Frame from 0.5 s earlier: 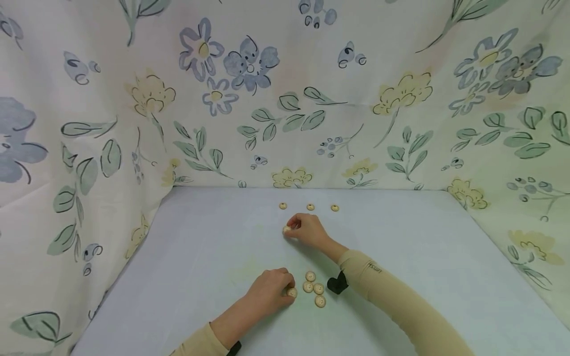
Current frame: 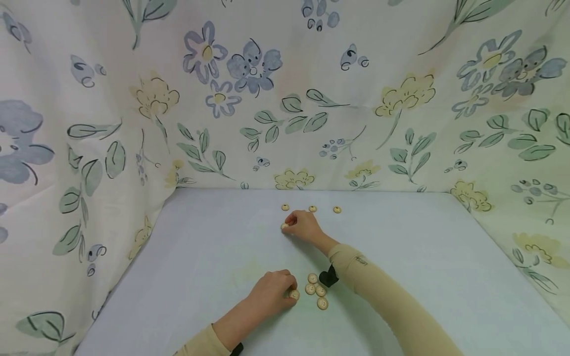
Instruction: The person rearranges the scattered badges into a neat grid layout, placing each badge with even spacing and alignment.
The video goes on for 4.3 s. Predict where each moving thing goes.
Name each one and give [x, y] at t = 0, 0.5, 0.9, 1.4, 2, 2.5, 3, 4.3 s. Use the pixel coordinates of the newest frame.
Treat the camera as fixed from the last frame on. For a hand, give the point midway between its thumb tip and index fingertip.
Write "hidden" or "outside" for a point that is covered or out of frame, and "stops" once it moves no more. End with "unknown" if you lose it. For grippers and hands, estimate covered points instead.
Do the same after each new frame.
right hand: [284, 228] [283, 226] [283, 226] [284, 225] [295, 227] [309, 247] [320, 263] [325, 301]

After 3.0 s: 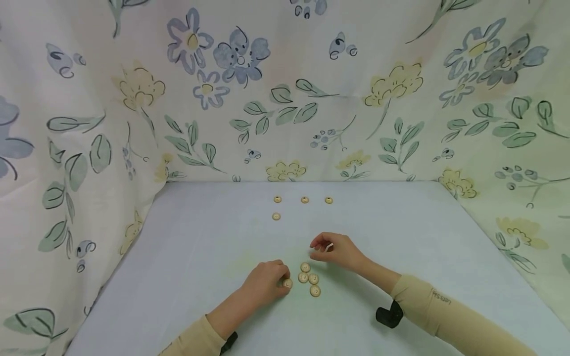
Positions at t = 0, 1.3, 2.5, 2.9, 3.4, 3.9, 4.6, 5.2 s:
round cream badge: [314, 291] [315, 288] [315, 290] [315, 291] [315, 274] [313, 245] [309, 217] [306, 214]
right hand: [311, 254] [317, 290] [314, 294] [314, 295] [315, 279] [313, 248] [310, 219] [306, 215]

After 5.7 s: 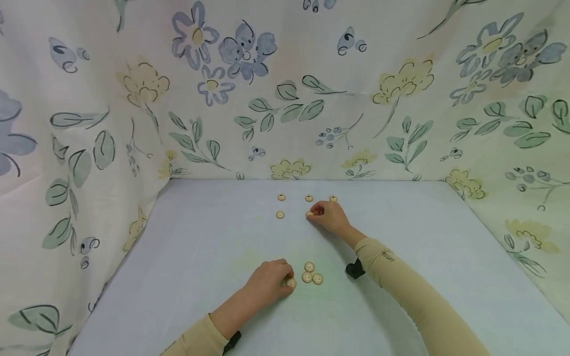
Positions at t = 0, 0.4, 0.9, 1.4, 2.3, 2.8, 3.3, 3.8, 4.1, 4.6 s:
right hand: [309, 215] [310, 216] [310, 215] [312, 217] [318, 255] [321, 274] [318, 279] [317, 281] [318, 281] [319, 276]

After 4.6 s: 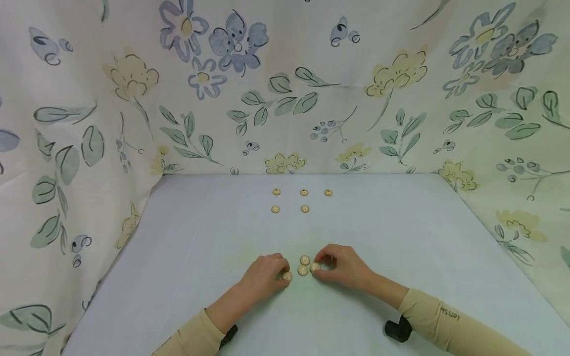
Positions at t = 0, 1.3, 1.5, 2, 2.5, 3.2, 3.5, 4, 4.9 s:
round cream badge: [314, 266] [330, 214] stops
right hand: [315, 270] [332, 216] [333, 213] [333, 211] [333, 211] [333, 212] [334, 212] [333, 218] [321, 249]

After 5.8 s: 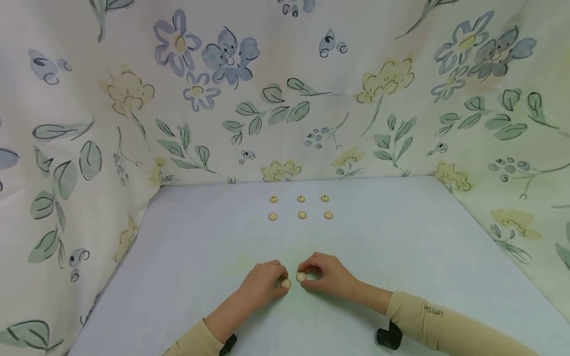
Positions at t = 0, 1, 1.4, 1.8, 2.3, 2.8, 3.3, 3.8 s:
round cream badge: [301, 276] [301, 276] [302, 260] [293, 250] [278, 239] [271, 238] stops
right hand: [300, 280] [300, 278] [300, 264] [291, 252] [277, 241] [270, 240] stops

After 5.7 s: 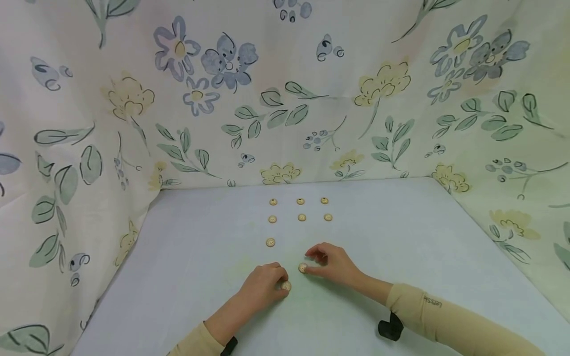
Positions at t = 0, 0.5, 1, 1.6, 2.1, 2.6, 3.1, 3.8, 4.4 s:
round cream badge: [303, 268] [303, 268] [304, 268] [303, 269] [303, 265] [304, 253] [303, 244] stops
right hand: [305, 265] [304, 271] [302, 272] [301, 272] [301, 269] [303, 256] [303, 246] stops

